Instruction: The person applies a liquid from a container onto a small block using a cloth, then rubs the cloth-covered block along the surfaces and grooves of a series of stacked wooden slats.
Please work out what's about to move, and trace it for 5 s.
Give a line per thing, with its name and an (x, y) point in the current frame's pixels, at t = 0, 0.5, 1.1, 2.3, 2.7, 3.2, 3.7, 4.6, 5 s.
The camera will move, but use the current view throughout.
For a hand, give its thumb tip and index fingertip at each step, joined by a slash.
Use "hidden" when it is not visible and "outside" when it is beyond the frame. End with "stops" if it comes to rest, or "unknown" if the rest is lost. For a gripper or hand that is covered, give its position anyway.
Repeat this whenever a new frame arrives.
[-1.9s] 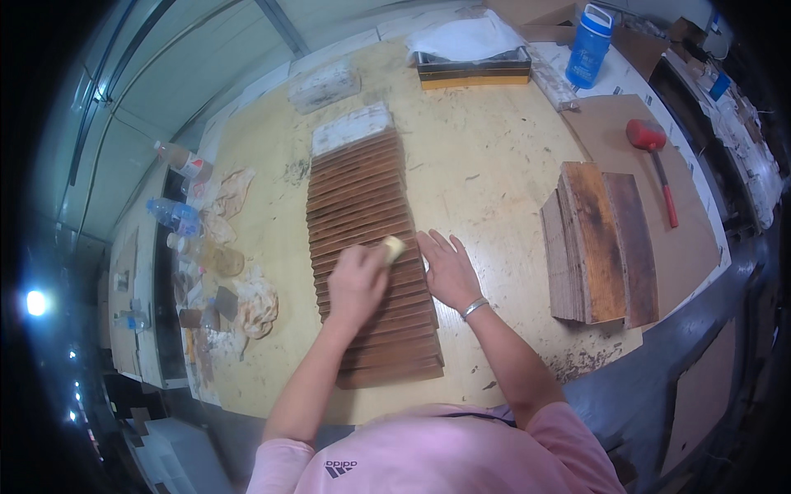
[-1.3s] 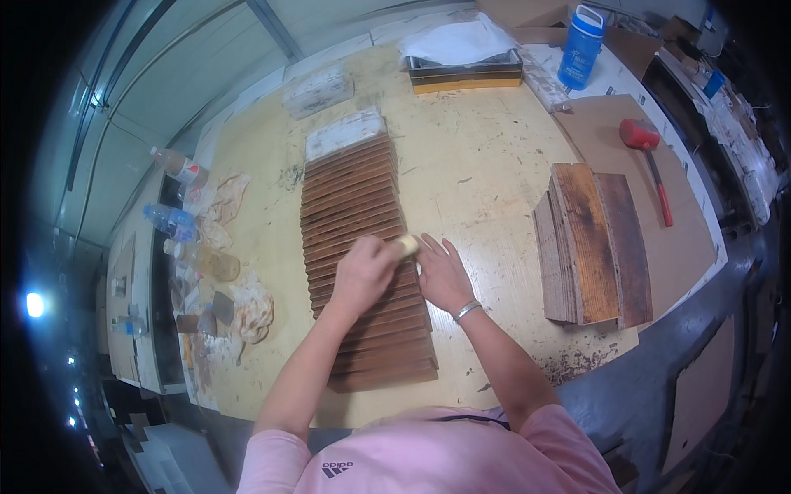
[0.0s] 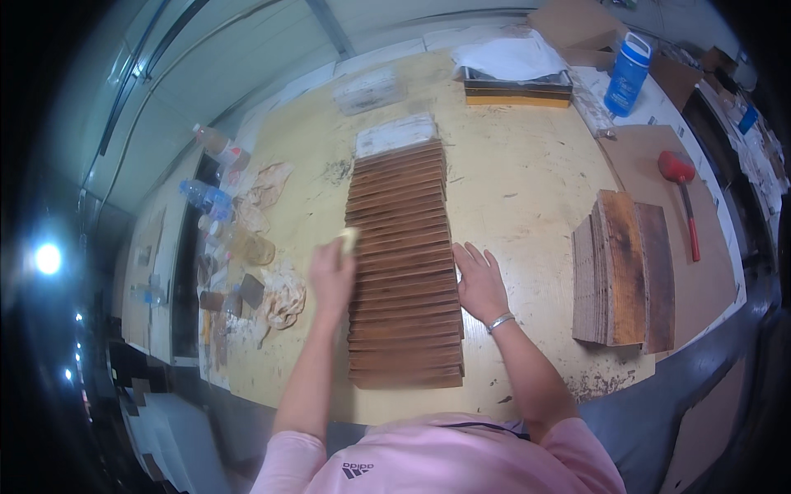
small pale yellow block: (349, 238) (387, 218) (410, 195) (429, 184) (367, 182) (380, 167) (425, 148) (424, 161) (424, 161)
left hand: (347, 256)/(343, 241) (387, 237)/(386, 220) (398, 209)/(402, 200) (415, 195)/(419, 182) (362, 196)/(357, 185) (381, 180)/(379, 167) (416, 162)/(415, 150) (403, 154)/(395, 135) (410, 151)/(399, 132)

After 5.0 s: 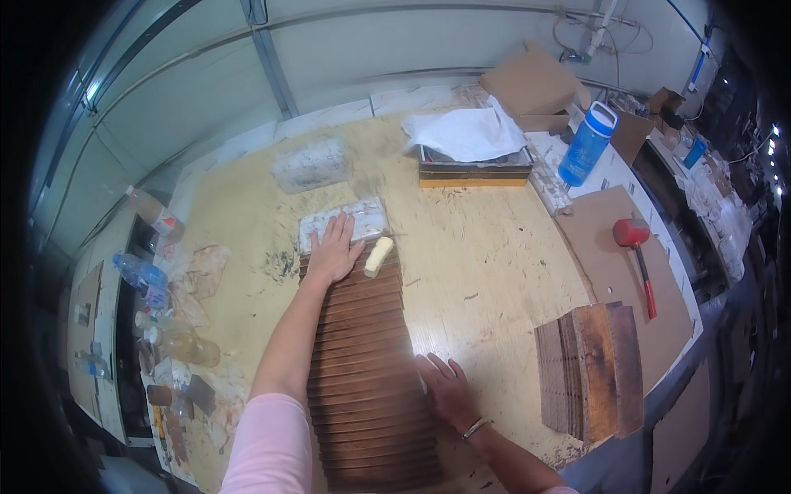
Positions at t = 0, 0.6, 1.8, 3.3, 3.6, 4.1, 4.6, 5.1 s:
small pale yellow block: (378, 256) (381, 248) (333, 243) (279, 310) (239, 395) (180, 447) (186, 447) (189, 453)
left hand: (360, 242)/(348, 218) (374, 256)/(367, 251) (339, 256)/(337, 239) (267, 320)/(276, 302) (231, 403)/(224, 385) (185, 453)/(172, 445) (189, 456)/(177, 447) (194, 457)/(181, 451)
right hand: (430, 385)/(418, 360) (430, 386)/(418, 358) (407, 292)/(402, 262) (412, 287)/(403, 260) (432, 276)/(424, 254) (452, 252)/(450, 240) (461, 248)/(458, 239) (451, 248)/(444, 242)

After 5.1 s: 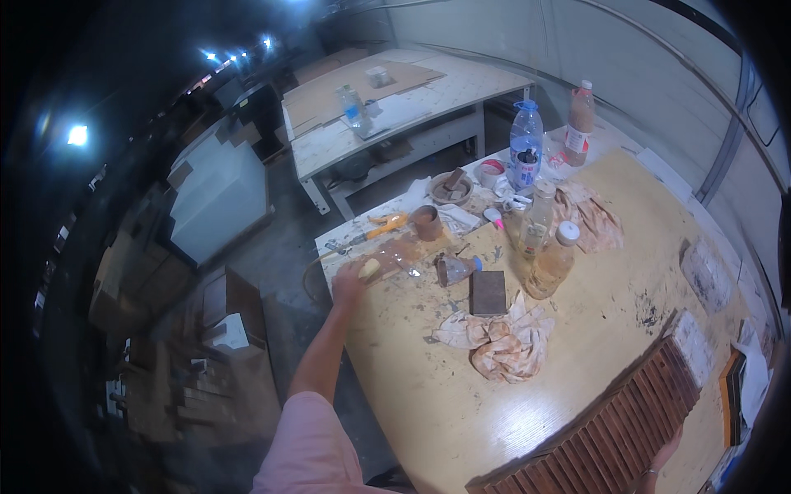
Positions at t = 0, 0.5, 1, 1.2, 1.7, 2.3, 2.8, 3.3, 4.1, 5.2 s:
small pale yellow block: (368, 268) (363, 262) (536, 331) (609, 360) (666, 359) (692, 394) (688, 405) (695, 400) (661, 320) (679, 376)
left hand: (368, 276)/(367, 259) (363, 269)/(358, 260) (518, 329)/(531, 329) (593, 355)/(603, 354) (664, 366)/(666, 350) (681, 401)/(695, 388) (678, 409)/(689, 397) (688, 403)/(696, 391) (656, 334)/(663, 318) (666, 379)/(678, 366)
right hand: (681, 431)/(681, 421) (682, 429)/(683, 418) (663, 438)/(675, 418) (658, 444)/(673, 424) (649, 438)/(670, 420) stops

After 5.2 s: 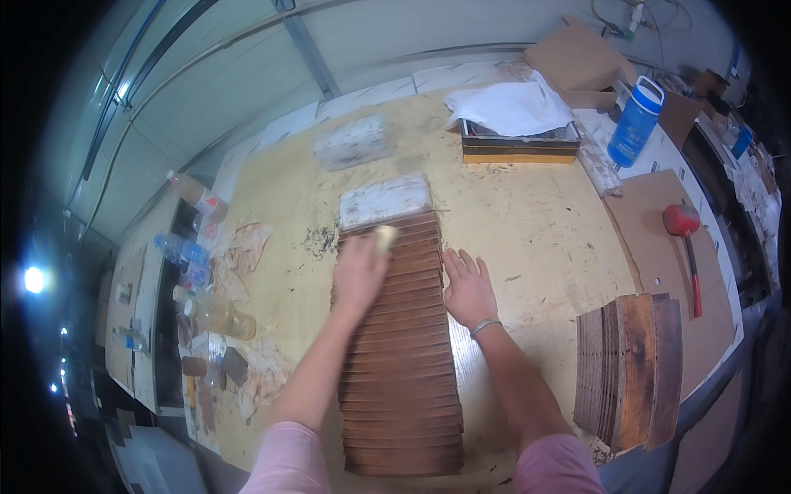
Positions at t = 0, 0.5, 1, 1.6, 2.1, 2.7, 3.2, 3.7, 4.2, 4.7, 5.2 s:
small pale yellow block: (384, 238) (365, 237) (439, 238) (373, 265) (376, 273) (421, 257) (418, 266) (425, 283) (433, 281) (439, 284) (405, 280)
left hand: (377, 255)/(371, 238) (364, 250)/(358, 235) (424, 252)/(423, 236) (369, 284)/(370, 272) (376, 289)/(378, 273) (409, 273)/(414, 260) (394, 269)/(400, 261) (414, 287)/(414, 273) (420, 292)/(423, 268) (420, 298)/(422, 282) (391, 297)/(388, 283)

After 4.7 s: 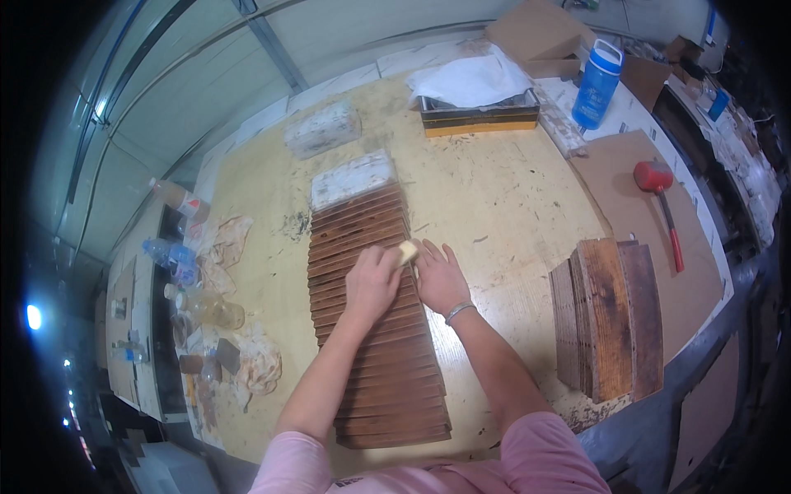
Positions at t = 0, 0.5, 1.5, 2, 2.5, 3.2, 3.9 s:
small pale yellow block: (407, 252) (375, 252) (403, 261) (379, 246) (336, 261) (360, 247) (332, 228)
left hand: (390, 267)/(390, 251) (364, 269)/(359, 256) (392, 278)/(387, 266) (383, 261)/(378, 251) (333, 276)/(328, 267) (347, 260)/(341, 253) (328, 241)/(320, 236)

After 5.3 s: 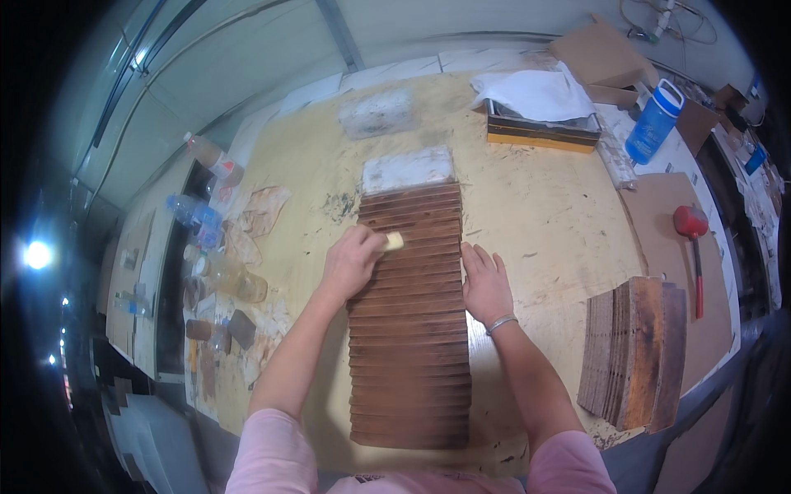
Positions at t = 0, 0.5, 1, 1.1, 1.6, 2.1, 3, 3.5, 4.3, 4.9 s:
small pale yellow block: (392, 241) (402, 273) (436, 283) (378, 283) (389, 270) (460, 270) (349, 280) (362, 286) (429, 296) (420, 323)
left hand: (367, 249)/(371, 239) (386, 289)/(386, 278) (414, 298)/(415, 287) (371, 299)/(368, 288) (389, 284)/(387, 271) (444, 282)/(442, 272) (355, 297)/(346, 289) (364, 302)/(357, 290) (412, 311)/(412, 296) (405, 339)/(405, 324)

